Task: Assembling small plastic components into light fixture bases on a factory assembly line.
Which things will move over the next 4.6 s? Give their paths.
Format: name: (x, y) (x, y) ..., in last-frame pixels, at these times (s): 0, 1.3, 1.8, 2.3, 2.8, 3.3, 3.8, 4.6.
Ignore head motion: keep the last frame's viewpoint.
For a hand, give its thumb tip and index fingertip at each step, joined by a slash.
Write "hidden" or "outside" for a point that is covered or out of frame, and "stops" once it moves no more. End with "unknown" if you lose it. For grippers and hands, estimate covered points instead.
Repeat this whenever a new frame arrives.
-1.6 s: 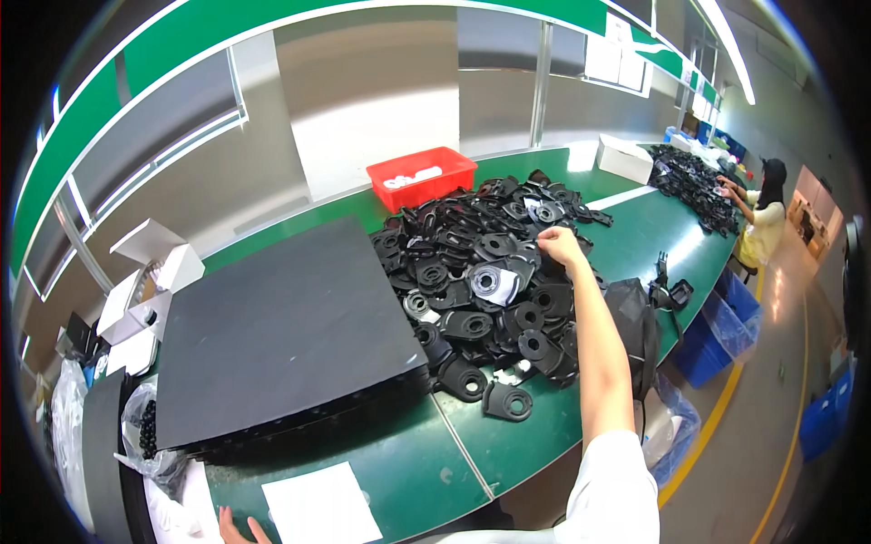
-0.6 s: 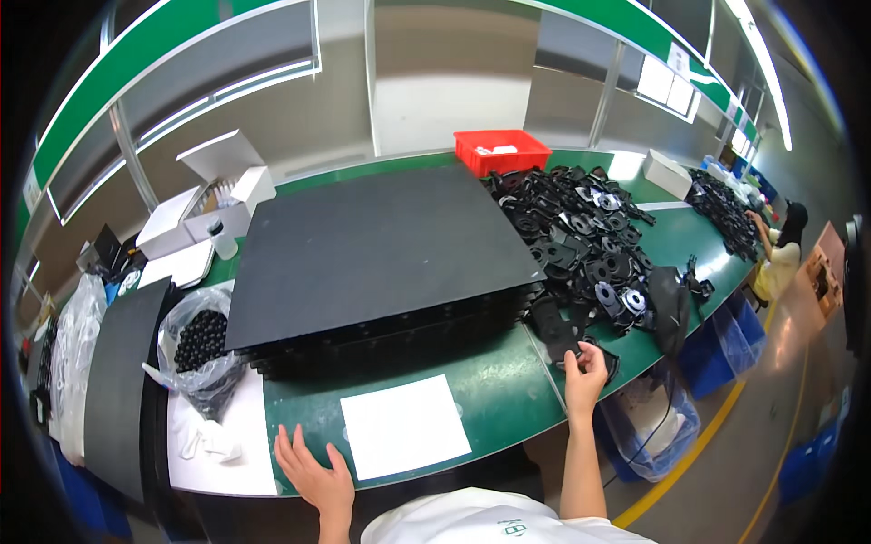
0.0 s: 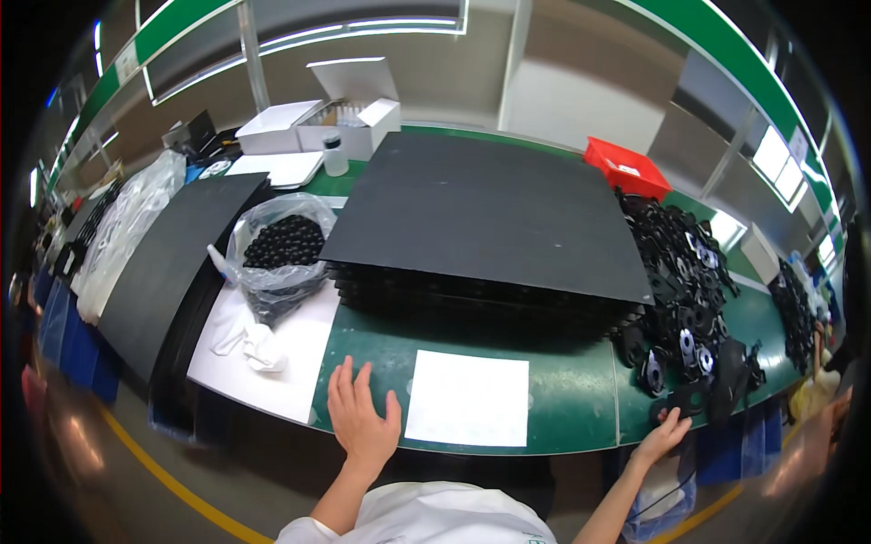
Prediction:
black plastic fixture base: (676, 405) (677, 309) (672, 306) (657, 325) (583, 332) (595, 356) stops
left hand: (388, 399)/(366, 369) (314, 228)/(335, 214) unknown
right hand: (679, 409)/(676, 408) (680, 325)/(679, 302) (676, 321)/(674, 299) (669, 335)/(664, 320) (603, 326)/(586, 320) (606, 365)/(604, 365) stops

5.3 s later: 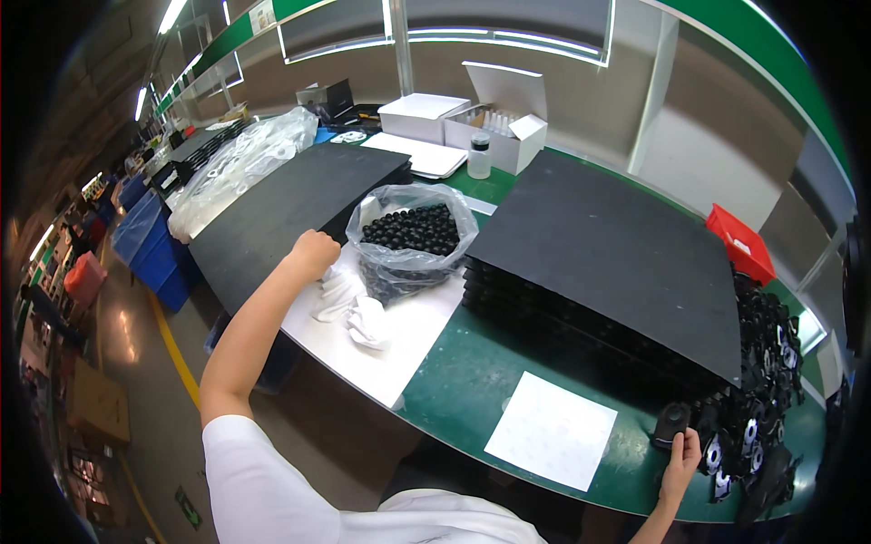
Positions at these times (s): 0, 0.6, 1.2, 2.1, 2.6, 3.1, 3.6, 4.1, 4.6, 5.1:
black plastic fixture base: (671, 424) (666, 426) (668, 428) (586, 431) (576, 424) (565, 431) (628, 417) (626, 418) (611, 406) (634, 345)
handful of small black balls: hidden hidden (414, 214) (575, 379) (563, 373) (563, 376) (576, 385) (574, 393) (570, 396) (563, 384)
left hand: (313, 273)/(325, 266) (419, 228)/(399, 214) (421, 209)/(412, 213) (599, 354)/(597, 373) (582, 352)/(587, 354) (583, 361)/(596, 351) (591, 400)/(591, 389) (586, 419)/(589, 401) (584, 427)/(576, 414) (588, 387)/(596, 380)
right hand: (680, 434)/(677, 434) (666, 440)/(679, 424) (666, 441)/(675, 431) (592, 443)/(595, 432) (584, 435)/(587, 429) (577, 438)/(581, 429) (621, 424)/(624, 414) (619, 423)/(622, 411) (610, 421)/(608, 415) (640, 358)/(640, 350)

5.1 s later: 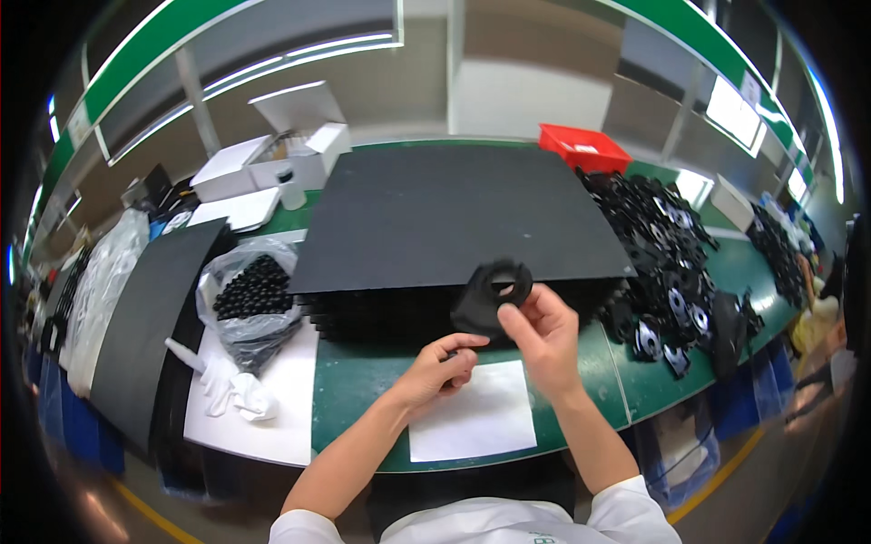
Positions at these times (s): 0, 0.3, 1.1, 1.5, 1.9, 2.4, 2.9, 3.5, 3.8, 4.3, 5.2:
black plastic fixture base: (491, 298) (364, 211) (326, 222) stops
black plastic fixture base: hidden hidden hidden (623, 331) (582, 383) (560, 381) (487, 392) (479, 404) (531, 371) stops
left hand: (475, 355)/(483, 344) (448, 324)/(471, 330) (443, 322)/(458, 337) (462, 340)/(469, 332) (469, 351)/(477, 334) (465, 342)/(472, 338) (460, 337)/(468, 329) (465, 344)/(472, 328) (480, 362)/(483, 348) (491, 380)/(495, 373) (491, 383)/(491, 376)
right hand: (505, 307)/(503, 298) (373, 212)/(387, 188) (576, 313)/(578, 311) (619, 360)/(622, 347) (603, 389)/(593, 363) (587, 382)/(580, 372) (503, 396)/(507, 385) (497, 405)/(497, 394) (533, 376)/(534, 367) stops

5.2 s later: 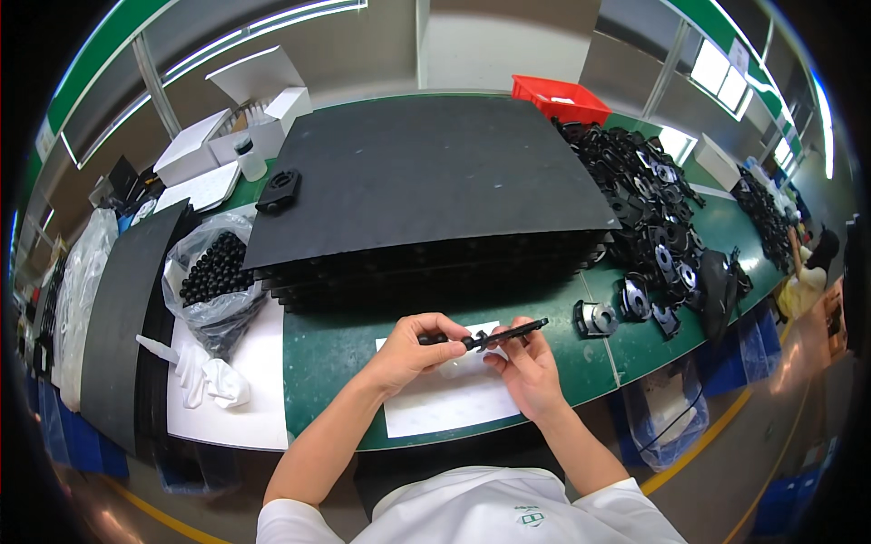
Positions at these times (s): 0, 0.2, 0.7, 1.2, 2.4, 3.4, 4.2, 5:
black plastic fixture base: (509, 333) (502, 332) (359, 226) (318, 177) stops
black plastic fixture base: (595, 320) (595, 320) (595, 320) (595, 320) (588, 339) (460, 361) (509, 323) (482, 321)
handful of small black balls: (434, 339) (432, 340) (404, 329) (413, 327) (414, 336) (413, 334) (431, 330) (430, 340)
left hand: (464, 349)/(463, 342) (469, 356)/(450, 354) (408, 291)/(412, 316) (417, 312)/(427, 294) (432, 312)/(441, 293) (429, 303)/(437, 295) (456, 339)/(457, 321) (463, 361)/(451, 352)
right hand: (514, 338)/(512, 328) (507, 337)/(507, 322) (395, 224)/(399, 199) (337, 162)/(342, 161) (591, 367)/(608, 362) (481, 363)/(480, 354) (506, 332)/(506, 318) (495, 338)/(488, 329)

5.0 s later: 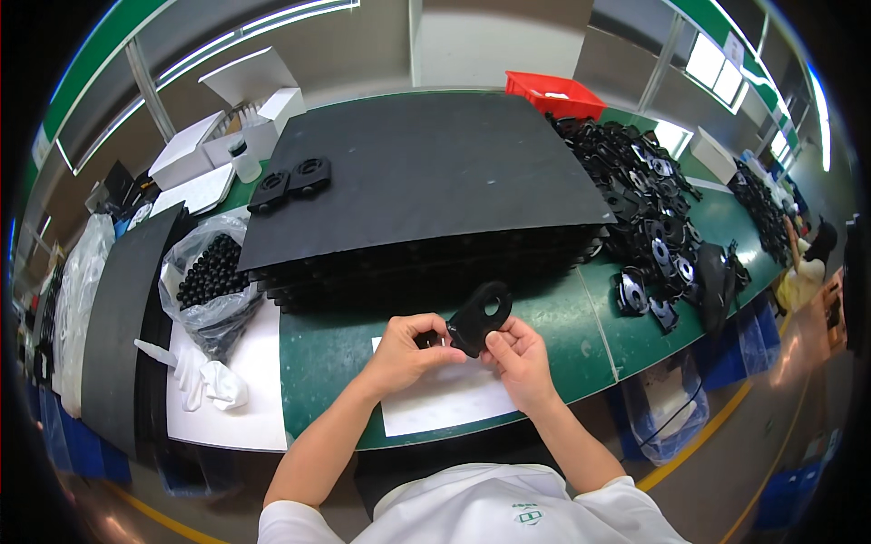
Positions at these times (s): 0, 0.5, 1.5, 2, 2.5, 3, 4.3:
black plastic fixture base: (478, 318) (424, 237) (359, 160) stops
black plastic fixture base: (631, 292) (631, 292) (631, 292) (631, 292) (633, 296) (616, 283) (546, 343)
handful of small black balls: (426, 339) (404, 320) (413, 331) (399, 332) (411, 339) stops
left hand: (460, 359)/(448, 350) (427, 313)/(432, 290) (432, 297)/(443, 294) (416, 315)/(424, 296) (415, 298)/(432, 303) (429, 311)/(434, 293) (432, 314)/(434, 306)
right hand: (491, 335)/(484, 327) (453, 249)/(448, 236) (274, 202)/(280, 177) (295, 224)/(278, 191) (627, 304)/(645, 290) (613, 299)/(635, 276) (554, 358)/(570, 326)

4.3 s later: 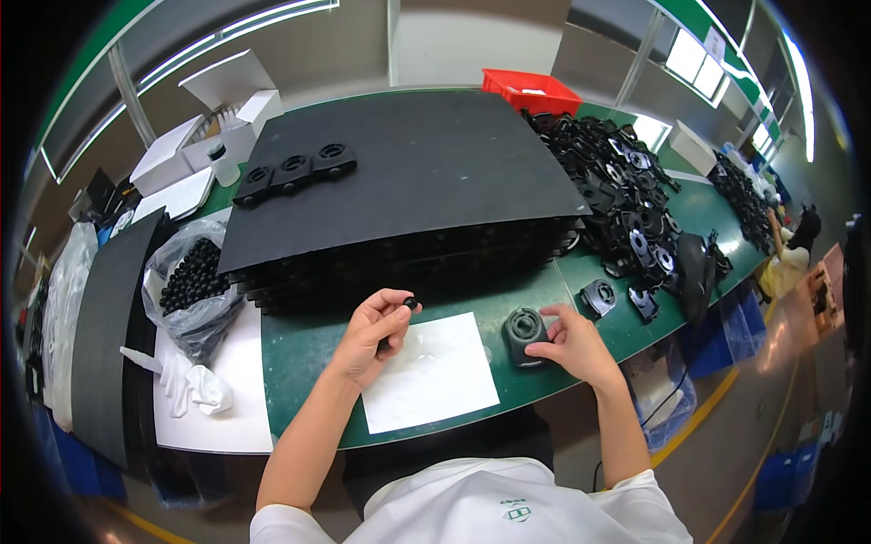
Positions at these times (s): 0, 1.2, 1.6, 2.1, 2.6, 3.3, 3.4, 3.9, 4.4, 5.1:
black plastic fixture base: (525, 336) (433, 360) (477, 327) (480, 320) (461, 312) (385, 150) stops
black plastic fixture base: (599, 298) (599, 298) (599, 298) (599, 298) (599, 298) (599, 298) (599, 298) (587, 308) (576, 318) (452, 343)
handful of small black balls: (388, 336) (384, 331) (399, 320) (409, 332) (404, 332) (378, 319) (377, 319) (382, 321) stops
left hand: (409, 309)/(411, 301) (398, 296)/(410, 282) (419, 317)/(419, 303) (436, 340)/(436, 329) (444, 350)/(428, 336) (381, 298)/(392, 290) (382, 304)/(391, 291) (388, 298)/(392, 296) (389, 296)/(412, 289) (396, 296)/(404, 292)
right hand: (534, 350)/(549, 318) (453, 360)/(451, 348) (478, 331)/(477, 322) (483, 324)/(479, 317) (471, 324)/(465, 313) (393, 131)/(403, 125) (391, 137)/(400, 138) (581, 259)/(582, 247) (591, 329)/(595, 327) (469, 349)/(465, 340)

